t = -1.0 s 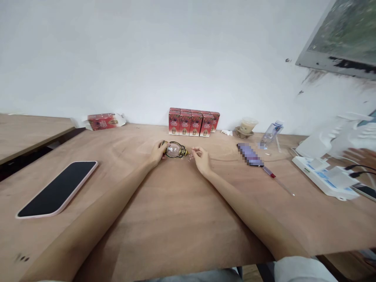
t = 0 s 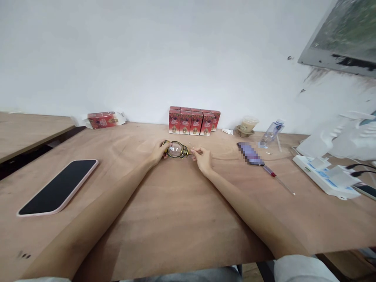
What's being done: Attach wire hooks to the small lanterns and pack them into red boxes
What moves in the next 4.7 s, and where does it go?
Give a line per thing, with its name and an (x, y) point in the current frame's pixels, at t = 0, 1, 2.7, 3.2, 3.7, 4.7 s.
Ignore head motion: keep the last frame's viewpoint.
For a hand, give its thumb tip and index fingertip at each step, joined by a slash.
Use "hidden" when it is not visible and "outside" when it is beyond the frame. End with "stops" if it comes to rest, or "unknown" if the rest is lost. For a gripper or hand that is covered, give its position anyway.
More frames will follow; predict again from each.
small gold lantern: (175, 150) (174, 147) (175, 152) (174, 150) (185, 150) (193, 150)
left hand: (173, 144)/(170, 146) (170, 141)/(168, 146) (169, 141)/(172, 140) (167, 140)/(173, 144) (181, 150)/(176, 148) (191, 164)/(187, 155)
right hand: (191, 149)/(192, 152) (190, 149)/(192, 154) (188, 159)/(189, 160) (189, 156)/(188, 155) (202, 140)/(207, 136) (192, 151)/(195, 145)

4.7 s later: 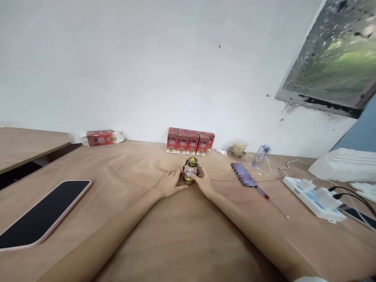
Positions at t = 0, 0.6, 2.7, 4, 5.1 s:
small gold lantern: (190, 170) (208, 168) stops
red lantern box: (101, 138) (101, 138) hidden (192, 172) (191, 174)
left hand: (188, 185)/(184, 175) (168, 166)/(171, 162) unknown
right hand: (190, 172)/(192, 166) (208, 174)/(216, 165) (199, 195)/(192, 182) (193, 192)/(196, 176) (200, 189)/(196, 181)

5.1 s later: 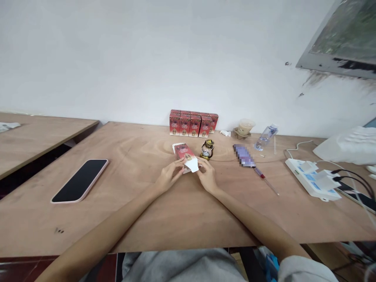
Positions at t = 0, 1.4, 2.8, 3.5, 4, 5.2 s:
red lantern box: (185, 157) (180, 161) (172, 164) (176, 164) stops
right hand: (195, 168)/(192, 162) (194, 169)/(192, 172) (191, 176)/(187, 168) (191, 171)/(195, 168) (190, 172)/(194, 169) (188, 174)/(192, 167)

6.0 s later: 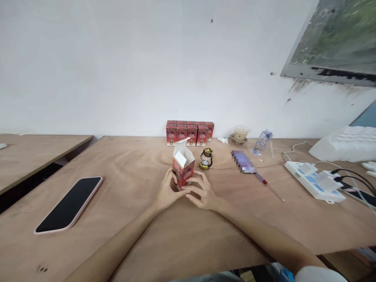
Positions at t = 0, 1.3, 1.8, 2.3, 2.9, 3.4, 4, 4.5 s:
small gold lantern: (206, 159) (188, 151) (184, 153) (186, 158) (188, 158) (185, 159) (184, 161) (183, 163)
left hand: (188, 188)/(176, 183) (187, 188)/(180, 171) (188, 190)/(181, 171) unknown
right hand: (187, 195)/(181, 190) (189, 145)/(186, 145) (181, 156)/(187, 144) (184, 166)/(184, 146) (184, 168)/(184, 151) (182, 166)/(182, 154) (182, 165)/(180, 158) (179, 167)/(179, 162)

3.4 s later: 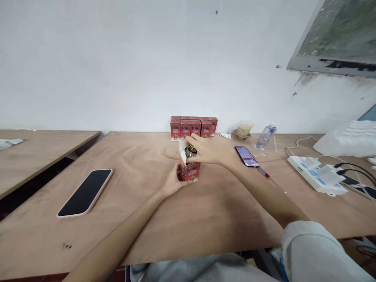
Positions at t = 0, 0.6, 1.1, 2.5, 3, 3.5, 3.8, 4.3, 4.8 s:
red lantern box: (189, 168) (191, 168) (190, 169) (194, 174) (192, 173) (193, 173) (202, 164) (217, 131) (213, 131)
right hand: (188, 159)/(188, 147) (188, 157)/(186, 151) (185, 159)/(185, 155) (192, 157)/(185, 153) (195, 163)/(186, 162) (197, 177)/(189, 166) (200, 171)/(207, 150) (214, 133)/(218, 125) (206, 133)/(214, 126)

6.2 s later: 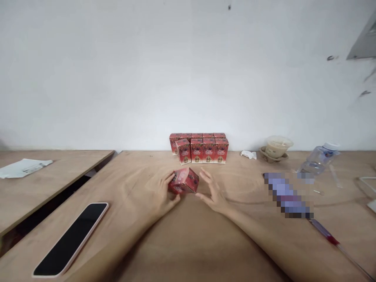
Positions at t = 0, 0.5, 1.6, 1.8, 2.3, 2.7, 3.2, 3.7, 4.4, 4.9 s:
red lantern box: hidden (189, 175) (187, 184) (185, 186) (185, 189) (180, 181) (182, 196) (179, 196) (174, 190) (178, 196)
right hand: (198, 194)/(199, 174) (197, 184)/(201, 171) (199, 195)/(198, 177) (198, 197)/(196, 181) (201, 197)/(197, 184) (201, 197)/(199, 184) (203, 199)/(200, 184) (204, 197)/(198, 185) (201, 197)/(197, 184) (199, 194)/(198, 196)

